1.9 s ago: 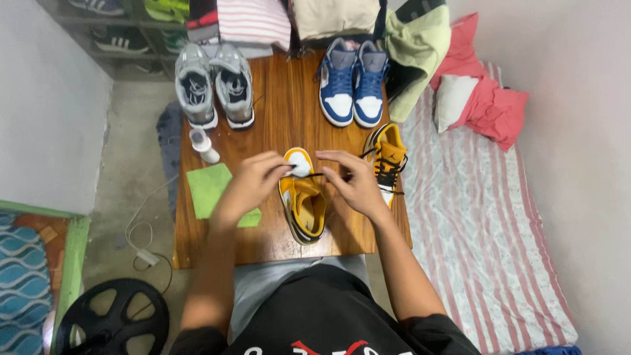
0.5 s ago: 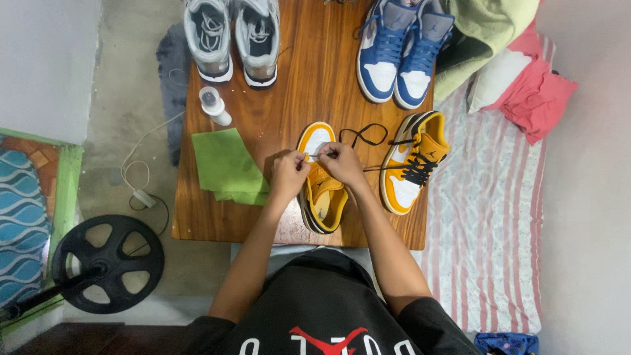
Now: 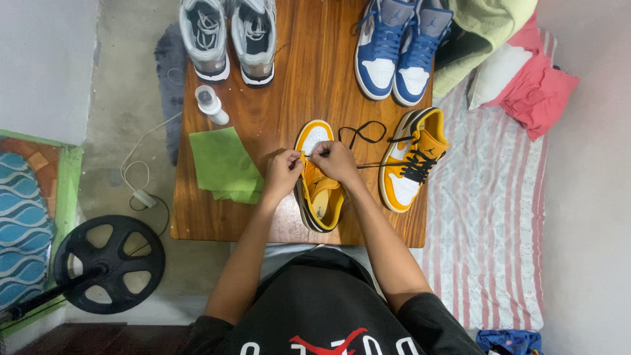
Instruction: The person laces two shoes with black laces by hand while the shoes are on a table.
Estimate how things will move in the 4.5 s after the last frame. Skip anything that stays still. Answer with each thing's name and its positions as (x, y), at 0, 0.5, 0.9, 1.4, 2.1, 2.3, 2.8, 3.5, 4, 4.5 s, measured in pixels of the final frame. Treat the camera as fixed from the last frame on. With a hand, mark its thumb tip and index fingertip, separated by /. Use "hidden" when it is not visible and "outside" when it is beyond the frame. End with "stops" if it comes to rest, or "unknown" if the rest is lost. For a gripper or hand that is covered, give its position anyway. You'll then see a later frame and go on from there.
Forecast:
yellow and white sneaker: (318, 177) (318, 178) (316, 177) (317, 177) (317, 176) (319, 180) (316, 187) (318, 195) stops
black shoelace: (351, 138) (351, 140) (340, 143) (297, 153) (308, 153) (309, 157) (307, 164) (317, 173) (305, 172) (330, 175)
left hand: (300, 160)/(299, 155) (300, 154)/(299, 155) (259, 143)/(261, 149) (220, 159)/(203, 144) (304, 158)/(300, 146) (308, 160)/(303, 155) (290, 162)/(287, 157) (315, 176)/(308, 167) (276, 167)/(271, 170) (327, 180)/(323, 162)
right hand: (314, 155)/(316, 156) (310, 159)/(312, 156) (308, 161)/(312, 155) (313, 159)/(314, 155) (313, 160)/(315, 155) (316, 162)/(318, 159) (318, 170)/(320, 167) (321, 178)/(320, 175) (320, 177)/(321, 175) (350, 184)/(348, 161)

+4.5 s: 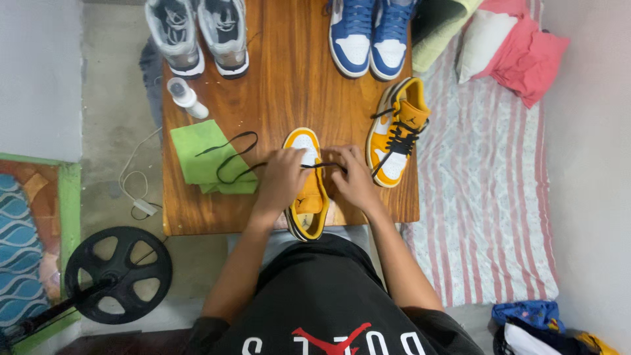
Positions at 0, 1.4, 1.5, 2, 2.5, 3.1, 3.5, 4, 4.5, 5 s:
black shoelace: (314, 166) (349, 161) (341, 148) (357, 161) (308, 140) (262, 140) (261, 137) (261, 138) (259, 141) (258, 143)
left hand: (311, 171)/(305, 153) (314, 151)/(323, 132) (375, 177)/(385, 160) (341, 150)/(335, 155) (225, 108)/(221, 122) (327, 169)/(323, 162) (315, 169)/(319, 159) (315, 161)/(315, 148) (320, 160)/(320, 147) (326, 159)/(326, 144)
right hand: (334, 172)/(329, 149) (429, 189)/(424, 193) (412, 190)/(408, 193) (414, 189)/(408, 196) (378, 170)/(368, 169) (325, 170)/(331, 161) (325, 162)/(330, 149) (326, 170)/(329, 163) (329, 170)/(327, 162) (331, 164)/(326, 163)

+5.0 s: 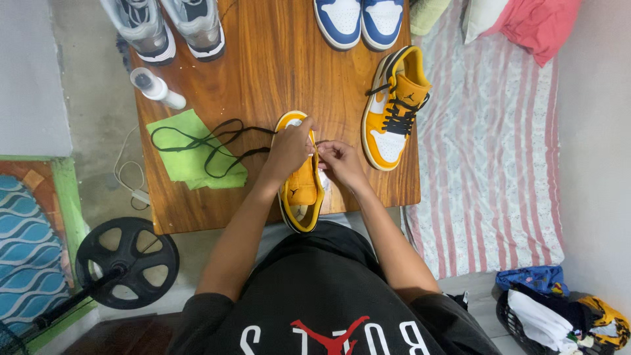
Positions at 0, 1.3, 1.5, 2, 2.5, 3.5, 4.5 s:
black shoelace: (242, 132) (325, 148) (318, 147) (306, 139) (306, 147) (311, 170) (309, 243)
left hand: (314, 146)/(313, 130) (301, 150)/(299, 134) (279, 155)/(274, 153) (291, 141)/(287, 142) (209, 135)/(208, 143) (181, 134)/(167, 137) unknown
right hand: (322, 150)/(317, 148) (618, 164)/(620, 164) (464, 151)/(477, 141) (333, 145)/(328, 147) (376, 145)/(373, 151) (411, 132)/(401, 130) outside

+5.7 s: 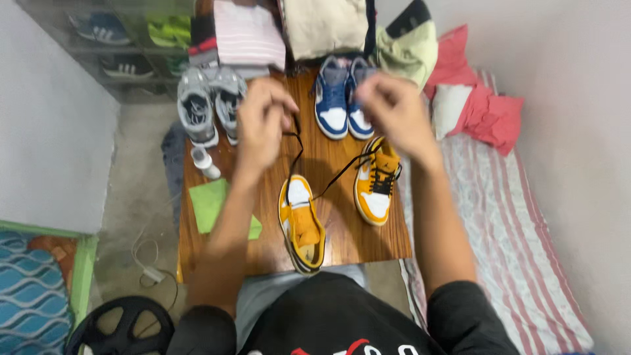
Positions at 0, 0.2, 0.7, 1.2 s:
black shoelace: (301, 203) (306, 204) (312, 213) (315, 212)
left hand: (278, 105)/(291, 106) (297, 180)/(300, 177) (322, 217)/(311, 208) (319, 217)/(311, 207)
right hand: (362, 96)/(361, 104) (332, 182)/(329, 185) (321, 209)/(321, 213) (343, 196)/(343, 202)

